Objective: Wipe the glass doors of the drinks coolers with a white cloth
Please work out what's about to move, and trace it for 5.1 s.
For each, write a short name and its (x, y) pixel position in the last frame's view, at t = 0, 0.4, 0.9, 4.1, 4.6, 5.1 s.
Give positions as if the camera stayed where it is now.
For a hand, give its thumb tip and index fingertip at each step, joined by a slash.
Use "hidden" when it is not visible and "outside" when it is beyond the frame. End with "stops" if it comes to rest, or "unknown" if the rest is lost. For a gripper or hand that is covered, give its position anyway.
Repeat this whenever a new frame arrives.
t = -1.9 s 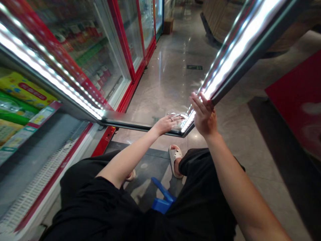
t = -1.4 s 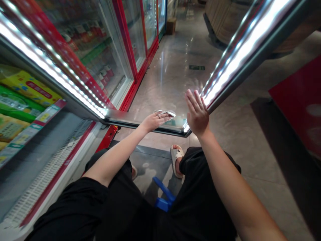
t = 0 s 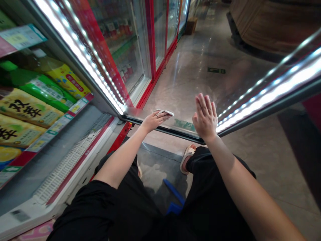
white cloth: (165, 113) (161, 115) (155, 116) hidden (125, 108) (124, 107)
red-framed glass cooler door: (173, 64) (170, 67) (167, 66) (156, 60) (154, 65) (154, 68)
left hand: (162, 120)/(173, 119) (159, 122)/(168, 118) (154, 124)/(163, 118) unknown
right hand: (196, 114)/(196, 95) (187, 116)/(180, 101) (176, 113)/(169, 99) (154, 105)/(143, 94) stops

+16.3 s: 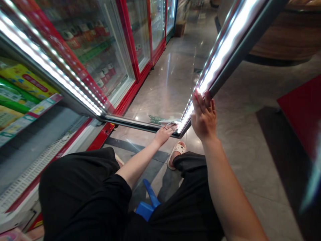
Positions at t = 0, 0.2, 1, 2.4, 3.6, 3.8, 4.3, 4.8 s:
white cloth: (171, 124) (169, 122) (166, 125) (172, 109) outside hidden hidden hidden
red-framed glass cooler door: (143, 60) (143, 60) (146, 60) outside hidden hidden hidden hidden
left hand: (171, 132)/(179, 127) (169, 130)/(177, 126) (166, 132)/(173, 132) (167, 116)/(177, 115) (167, 19)/outside unknown
right hand: (195, 111)/(191, 91) (195, 110)/(190, 92) (194, 110)/(190, 91) (202, 107)/(212, 86) unknown

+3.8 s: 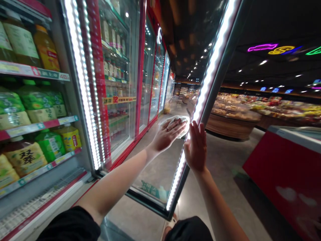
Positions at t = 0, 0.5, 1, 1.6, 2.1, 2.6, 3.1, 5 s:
white cloth: (177, 125) (179, 111) (182, 79) (186, 59) (177, 37) outside outside hidden
red-framed glass cooler door: (148, 97) (150, 94) (148, 91) (147, 91) (147, 87) (146, 56) outside hidden
left hand: (174, 133)/(185, 127) (175, 120)/(187, 110) (179, 92)/(190, 77) (180, 76)/(196, 51) (172, 55)/(189, 18) (189, 12)/outside outside unknown
right hand: (189, 141)/(192, 125) (192, 132)/(195, 114) (196, 120)/(199, 98) (203, 108)/(211, 82) (203, 84)/(216, 43) (215, 25)/outside outside unknown

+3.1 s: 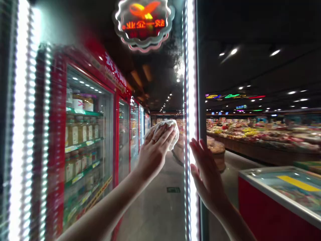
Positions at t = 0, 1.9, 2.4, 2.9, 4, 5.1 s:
white cloth: (166, 133) (145, 85) hidden hidden hidden hidden
red-framed glass cooler door: (113, 154) hidden outside hidden hidden hidden
left hand: (165, 146)/(178, 133) (132, 88)/(138, 61) unknown

